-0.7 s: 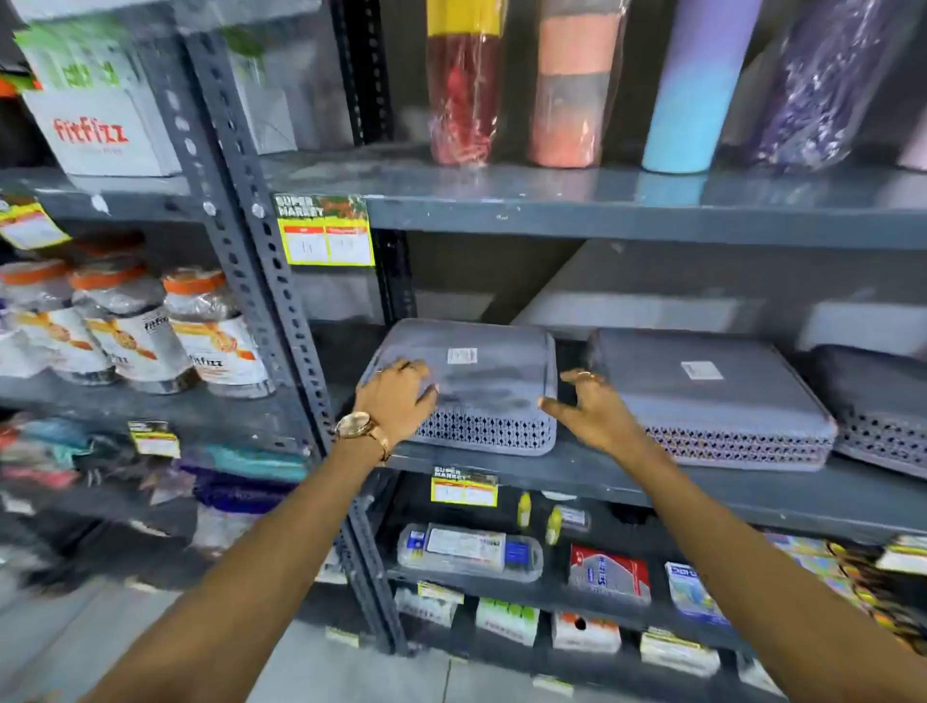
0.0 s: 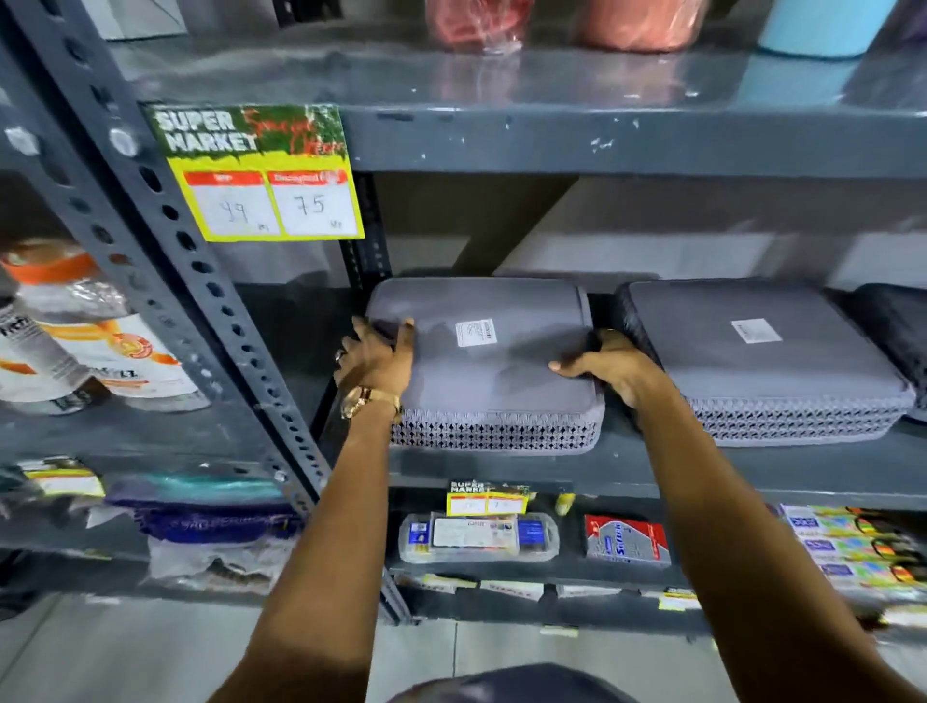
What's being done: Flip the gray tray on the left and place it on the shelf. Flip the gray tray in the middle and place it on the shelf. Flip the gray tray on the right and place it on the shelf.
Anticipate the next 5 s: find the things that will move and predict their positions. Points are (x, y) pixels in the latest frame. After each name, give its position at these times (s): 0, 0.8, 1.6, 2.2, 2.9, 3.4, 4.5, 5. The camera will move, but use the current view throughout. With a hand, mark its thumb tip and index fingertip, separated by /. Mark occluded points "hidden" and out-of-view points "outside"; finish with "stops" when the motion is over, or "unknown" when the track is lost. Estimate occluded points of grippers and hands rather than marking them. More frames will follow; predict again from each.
gray perforated plastic tray: (485, 362) (490, 364) (426, 370) stops
gray perforated plastic tray: (760, 358) (760, 358) (760, 358) (805, 326) (792, 362) (787, 376) stops
gray perforated plastic tray: (895, 336) (895, 336) (895, 336) (895, 336) (895, 336) (895, 336) outside outside
left hand: (409, 321)/(353, 321) (363, 361)/(364, 364) (707, 331)/(684, 313) (747, 286)/(655, 287) (697, 361)/(666, 352) (717, 430)/(681, 374) outside outside
right hand: (549, 371)/(573, 343) (622, 393)/(607, 375) (812, 327)/(814, 323) outside/(895, 288) outside outside outside outside

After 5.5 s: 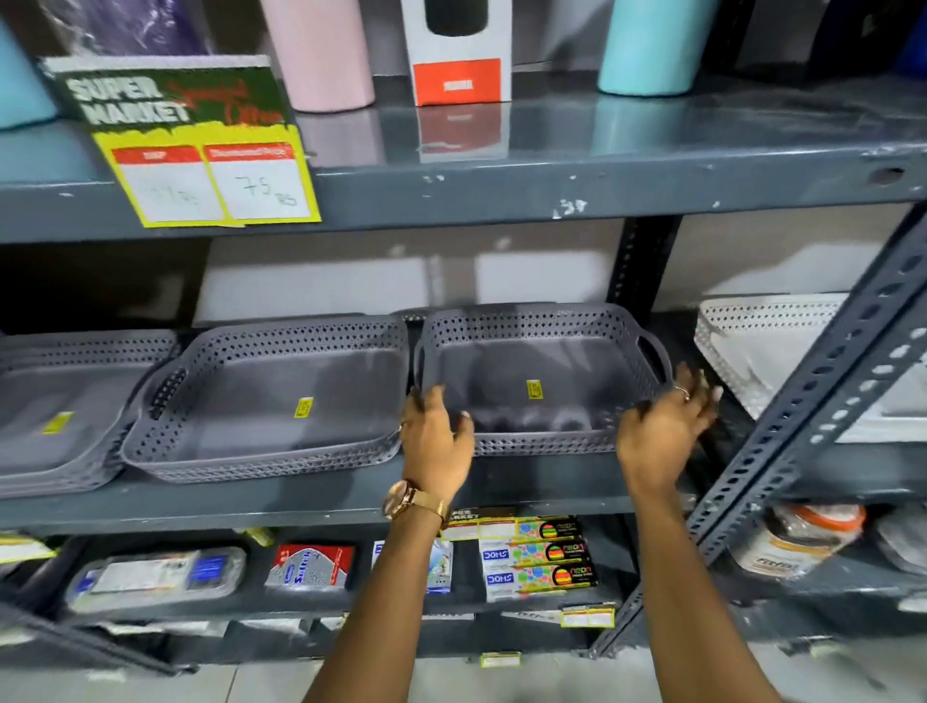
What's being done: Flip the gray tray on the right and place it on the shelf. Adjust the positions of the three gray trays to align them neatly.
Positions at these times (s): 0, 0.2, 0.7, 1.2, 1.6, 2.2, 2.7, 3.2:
gray perforated plastic tray: (65, 410) (65, 410) (65, 410) (91, 388) (104, 380) (73, 417) stops
gray perforated plastic tray: (278, 399) (278, 399) (279, 400) (285, 375) (288, 369) (270, 413) (265, 424) (263, 424)
gray perforated plastic tray: (539, 378) (539, 378) (539, 378) (536, 369) (530, 363) (535, 408) (533, 417) (533, 418)
left hand: (463, 414)/(443, 387) (410, 407)/(396, 377) (150, 440)/(117, 400) (161, 402)/(156, 376) (168, 394)/(164, 367) (136, 444)/(133, 426) (132, 452)/(126, 440) (134, 445)/(129, 433)
right hand: (641, 412)/(681, 376) (492, 372)/(504, 357) (393, 388)/(421, 391) (409, 380)/(423, 366) (405, 376)/(427, 352) (400, 423)/(417, 415) stops

